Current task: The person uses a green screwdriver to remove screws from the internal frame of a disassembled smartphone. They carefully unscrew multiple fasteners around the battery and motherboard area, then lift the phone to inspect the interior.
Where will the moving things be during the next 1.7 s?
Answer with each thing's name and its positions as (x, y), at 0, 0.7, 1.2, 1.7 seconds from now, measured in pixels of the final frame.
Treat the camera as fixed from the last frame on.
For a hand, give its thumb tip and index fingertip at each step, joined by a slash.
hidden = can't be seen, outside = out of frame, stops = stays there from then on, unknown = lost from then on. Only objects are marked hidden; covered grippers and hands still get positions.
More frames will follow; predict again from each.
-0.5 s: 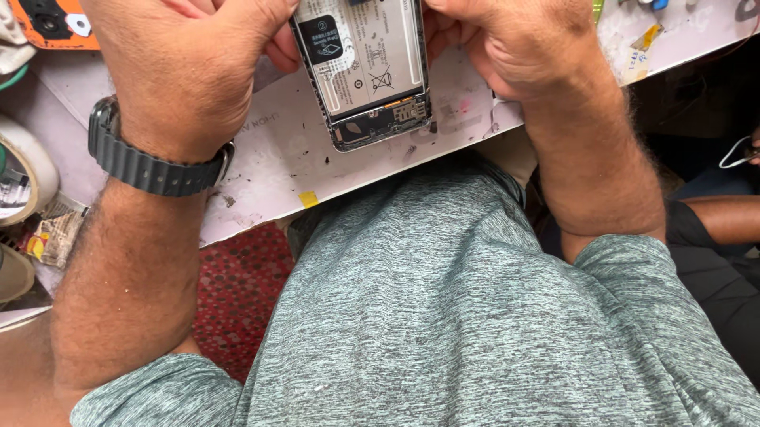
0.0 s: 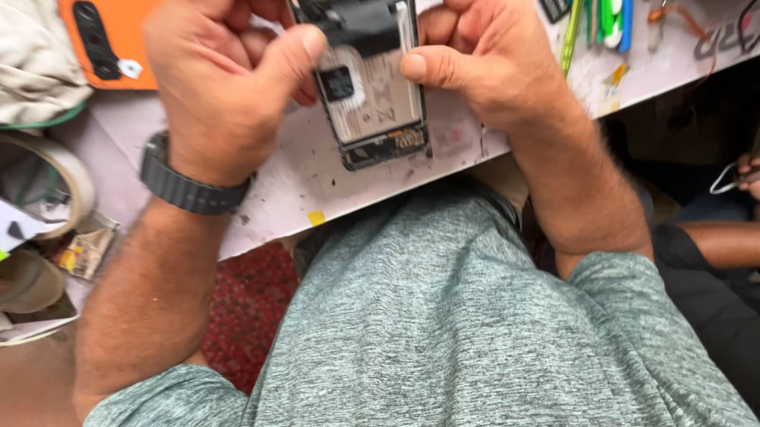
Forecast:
disassembled smartphone with exposed battery: (365, 64) (405, 79) (387, 61) (352, 48)
left hand: (311, 33)/(290, 31) (326, 57)/outside (329, 54)/outside (295, 27)/outside
right hand: (409, 67)/(416, 43) (416, 67)/(370, 81) (418, 24)/outside (469, 155)/(393, 8)

